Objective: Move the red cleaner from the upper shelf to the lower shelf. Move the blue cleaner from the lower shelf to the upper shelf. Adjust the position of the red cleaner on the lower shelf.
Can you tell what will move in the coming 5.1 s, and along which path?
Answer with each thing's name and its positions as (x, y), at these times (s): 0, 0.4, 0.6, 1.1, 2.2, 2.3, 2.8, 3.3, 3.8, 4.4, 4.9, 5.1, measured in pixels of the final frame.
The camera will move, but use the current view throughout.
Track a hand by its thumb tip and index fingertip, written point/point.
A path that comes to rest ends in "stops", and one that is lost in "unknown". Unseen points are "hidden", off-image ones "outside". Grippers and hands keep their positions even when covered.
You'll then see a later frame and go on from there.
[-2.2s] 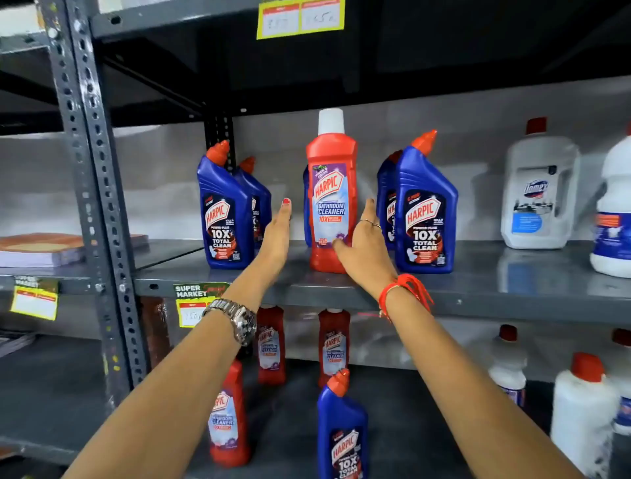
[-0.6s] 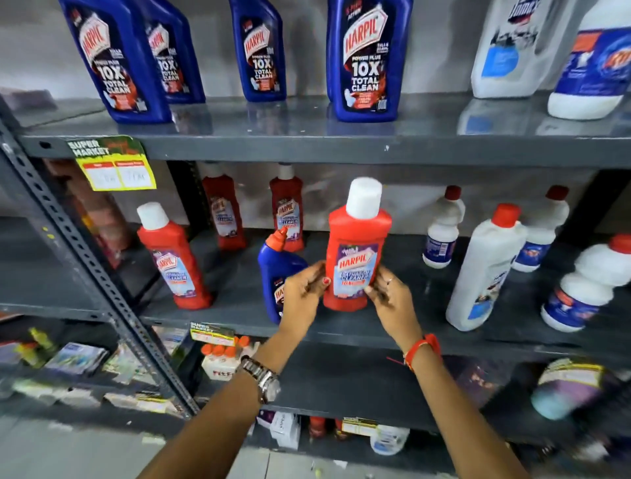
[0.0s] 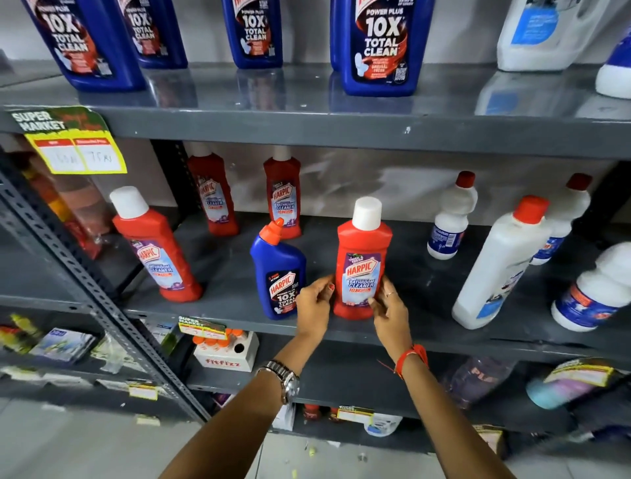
red Harpic bathroom cleaner bottle: (362, 264) (346, 272) (346, 272) (346, 272) (346, 272) (346, 272) (346, 272) (346, 272) (312, 262) (263, 258) (263, 253) (263, 253)
blue Harpic toilet cleaner bottle: (278, 274) (278, 274) (279, 276) (273, 282) outside outside outside stops
left hand: (330, 289)/(337, 274) (244, 298)/(240, 281) (257, 293)/(257, 280) (253, 302)/(256, 285) outside/(212, 3) (194, 9)/(210, 12) (182, 23)/outside (337, 268)/(332, 248) (302, 271)/(303, 256) (251, 266)/(252, 250) (156, 51)/(140, 15) (175, 7)/outside
right hand: (367, 301)/(376, 276) (328, 319)/(322, 305) (299, 306)/(304, 279) (291, 313)/(301, 281) (251, 36)/(260, 8) (251, 50)/(265, 19) (306, 75)/(323, 12) (378, 284)/(389, 261) (321, 293)/(330, 274) (269, 286)/(284, 266) (262, 100)/(254, 69) (265, 51)/(276, 21)

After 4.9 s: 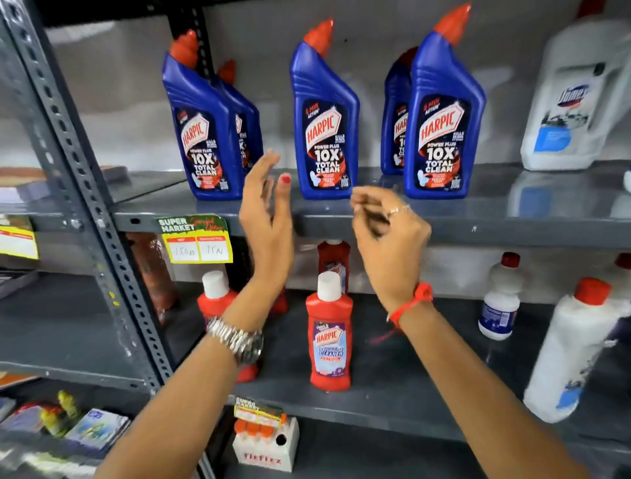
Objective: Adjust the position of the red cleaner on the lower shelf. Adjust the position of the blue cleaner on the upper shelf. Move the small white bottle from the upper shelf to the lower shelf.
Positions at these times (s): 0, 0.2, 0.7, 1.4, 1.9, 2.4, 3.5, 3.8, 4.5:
blue Harpic toilet cleaner bottle: (325, 123) (325, 123) (325, 126) (307, 145) stops
small white bottle with red cap and blue label: outside outside outside outside outside outside (541, 340) (471, 363) (471, 351)
left hand: (287, 177)/(277, 155) (288, 144)/(282, 137) (297, 148)/(298, 145) (380, 92)/(360, 72) (586, 106)/(565, 94) outside (553, 365)/(554, 338) (502, 378)/(460, 354) (482, 372)/(459, 344)
right hand: (360, 206)/(356, 186) (350, 168)/(358, 148) (340, 171)/(349, 155) (446, 162)/(453, 133) outside outside (541, 416)/(542, 357) (469, 415)/(475, 370) (545, 398)/(542, 382)

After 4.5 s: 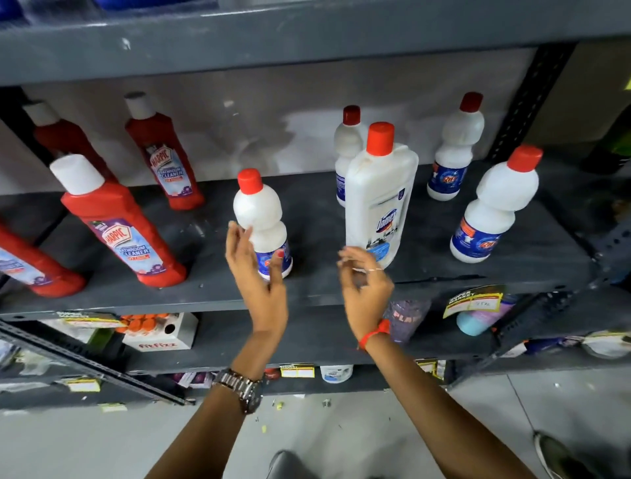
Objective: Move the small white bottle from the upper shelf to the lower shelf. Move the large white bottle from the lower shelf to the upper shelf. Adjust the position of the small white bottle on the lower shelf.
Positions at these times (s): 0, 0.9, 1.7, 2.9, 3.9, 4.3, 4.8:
small white bottle with red cap and blue label: (262, 223) (262, 223) (262, 223) (262, 223) (293, 224) (366, 219) (367, 222)
large white Domex bottle: (379, 200) (400, 206) hidden outside stops
left hand: (276, 249)/(249, 225) (377, 253)/(371, 224) outside outside (289, 236)/(284, 216) (363, 230)/(355, 210) (349, 194)/(333, 151)
right hand: (345, 262)/(344, 247) (437, 238)/(435, 228) outside outside (281, 271)/(304, 243) (348, 263)/(373, 239) (371, 233)/(402, 201)

